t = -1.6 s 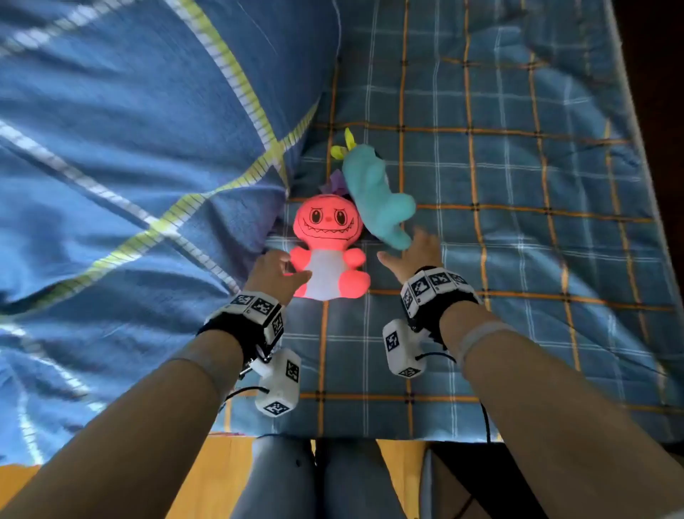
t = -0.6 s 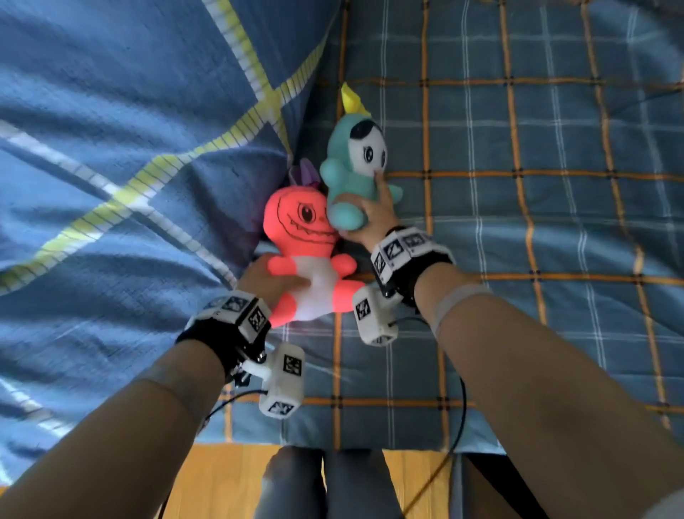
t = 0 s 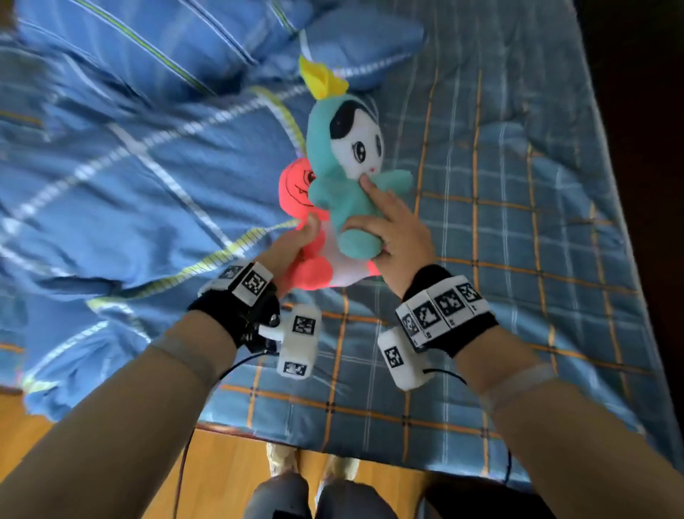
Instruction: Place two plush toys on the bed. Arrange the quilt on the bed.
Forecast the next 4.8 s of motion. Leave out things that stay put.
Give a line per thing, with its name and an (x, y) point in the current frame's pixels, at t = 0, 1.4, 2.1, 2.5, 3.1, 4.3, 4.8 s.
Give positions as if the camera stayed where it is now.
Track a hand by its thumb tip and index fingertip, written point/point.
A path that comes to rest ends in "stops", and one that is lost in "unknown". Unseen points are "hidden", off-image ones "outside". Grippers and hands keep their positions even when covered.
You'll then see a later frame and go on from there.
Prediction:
pink toothy monster plush: (315, 230) (104, 245) (225, 352) (282, 301) (288, 334) stops
teal plush with yellow antennae: (351, 171) (80, 166) (254, 294) (251, 289) (257, 317) stops
blue quilt with white and yellow stripes: (160, 203) (252, 226) (264, 204) (281, 207) (328, 200) (313, 202) (264, 198)
left hand: (330, 209)/(350, 223) (61, 181)/(92, 187) (256, 315)/(250, 310) (247, 305)/(221, 297) (386, 266)/(383, 277) (350, 234)/(355, 235) (173, 146)/(169, 149)
right hand: (365, 250)/(339, 225) (367, 294)/(372, 278) (303, 401)/(325, 360) (400, 377)/(410, 339) (455, 355)/(444, 334) (439, 281)/(434, 264) (267, 201)/(265, 193)

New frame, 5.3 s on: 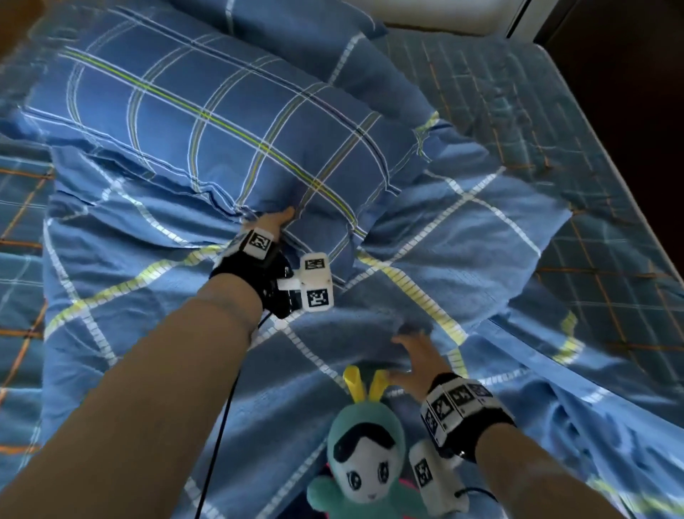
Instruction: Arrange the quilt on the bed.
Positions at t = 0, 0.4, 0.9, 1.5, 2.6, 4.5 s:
blue quilt with white and yellow stripes: (353, 310) (353, 310) (353, 310) (365, 235) (157, 278) outside
blue plaid pillow: (224, 134) (342, 99) outside (620, 250) stops
left hand: (298, 206)/(289, 224) (418, 161)/(405, 131) outside (374, 322)/(375, 315) outside outside
right hand: (386, 374)/(391, 337) (445, 250)/(545, 95) outside (484, 323)/(499, 313) outside outside

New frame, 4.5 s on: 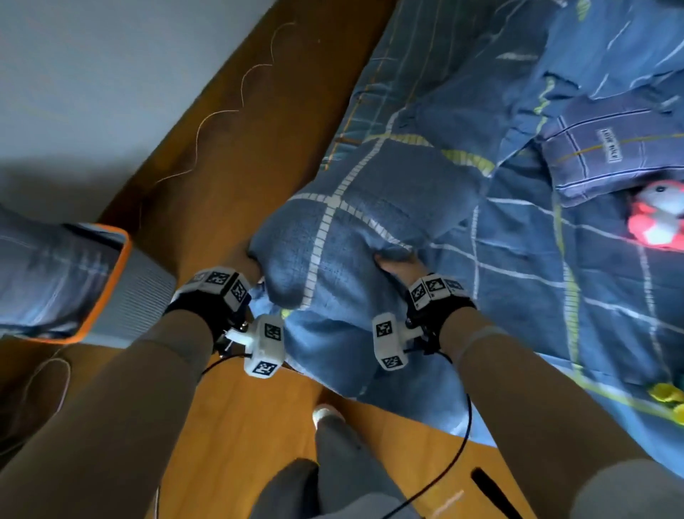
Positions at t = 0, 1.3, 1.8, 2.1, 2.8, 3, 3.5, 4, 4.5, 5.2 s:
blue quilt with white and yellow stripes: (460, 214) (556, 233) (556, 233) (567, 232) (521, 213) (513, 201) (465, 172) (445, 196) (529, 300) (529, 300)
left hand: (255, 264)/(252, 248) (239, 100)/(232, 99) (332, 16)/(326, 22) (418, 20)/(419, 27) (478, 32)/(488, 40) (433, 14)/(449, 19) (318, 26)/(327, 34) (292, 47)/(307, 61) outside outside
right hand: (358, 254)/(381, 254) (287, 129)/(297, 144) (394, 63)/(404, 78) (456, 70)/(489, 77) (424, 35)/(444, 64) (402, 31)/(427, 38) (295, 32)/(315, 53) (269, 71)/(277, 81) outside/(353, 8) outside

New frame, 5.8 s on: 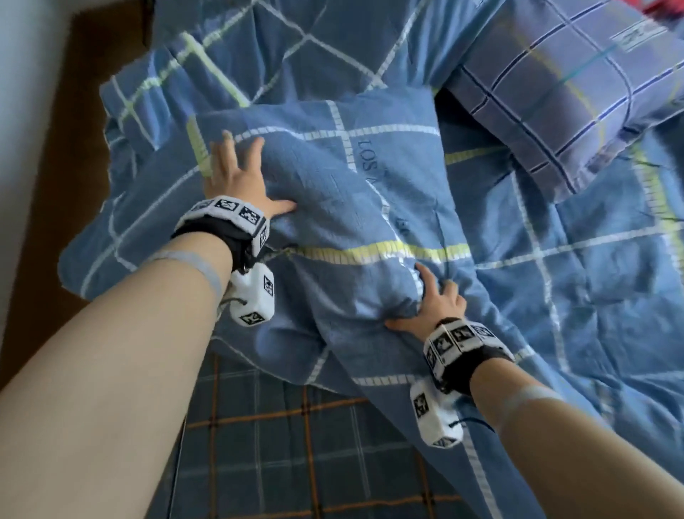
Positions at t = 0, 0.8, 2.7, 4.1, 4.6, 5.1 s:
blue quilt with white and yellow stripes: (385, 203) (406, 217) (244, 145) stops
left hand: (291, 207)/(259, 142) (202, 366)/(190, 358) outside outside outside (80, 84)/(99, 82)
right hand: (385, 322)/(419, 264) (369, 399)/(377, 366) outside outside outside (129, 134)/(140, 160)

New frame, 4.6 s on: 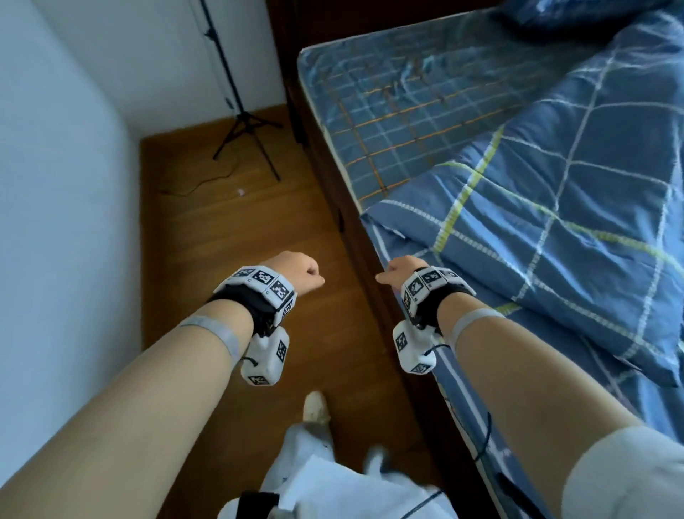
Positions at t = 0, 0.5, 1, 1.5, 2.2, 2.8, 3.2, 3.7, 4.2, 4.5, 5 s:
blue quilt with white and yellow stripes: (566, 225) (566, 225) (555, 221) (517, 160) (535, 164) (539, 169) (469, 111) (449, 75) (424, 61) (404, 55) (389, 61)
left hand: (322, 278)/(309, 289) (426, 215)/(426, 211) (434, 173)/(452, 164) (386, 113)/(394, 120) (422, 103)/(445, 88) (407, 98)/(412, 104) (341, 68)/(349, 69) (359, 46)/(351, 50) (340, 25)/(342, 25) (298, 49)/(301, 51) (335, 70)/(339, 75)
right hand: (375, 276)/(386, 283) (463, 253)/(461, 274) (457, 178)/(456, 186) (410, 138)/(405, 138) (427, 111)/(429, 110) (454, 122)/(435, 160) (382, 80)/(393, 79) (335, 50)/(343, 48) (337, 31)/(338, 31) (339, 69)/(345, 79) (333, 94)/(345, 104)

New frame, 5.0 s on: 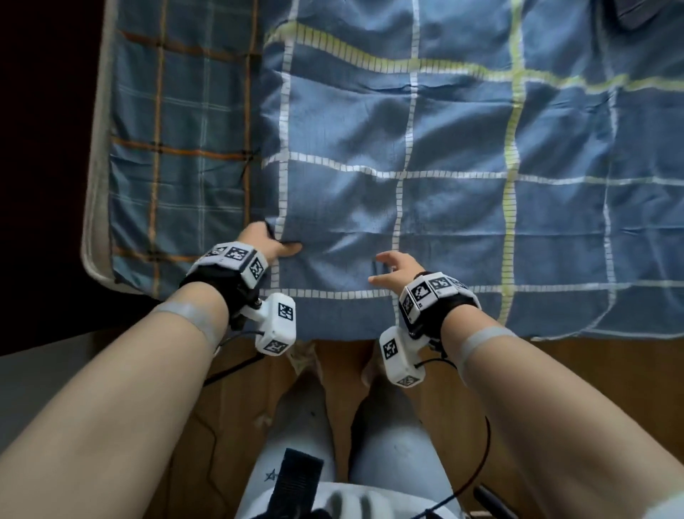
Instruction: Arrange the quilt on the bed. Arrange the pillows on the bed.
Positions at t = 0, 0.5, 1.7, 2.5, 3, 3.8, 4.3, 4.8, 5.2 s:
blue quilt with white and yellow stripes: (470, 161) (614, 11) stops
left hand: (299, 246)/(286, 233) (251, 187)/(234, 172) (309, 80)/(309, 84) outside outside outside outside outside outside
right hand: (365, 278)/(373, 258) (372, 206)/(372, 200) (396, 95)/(393, 101) outside outside unknown

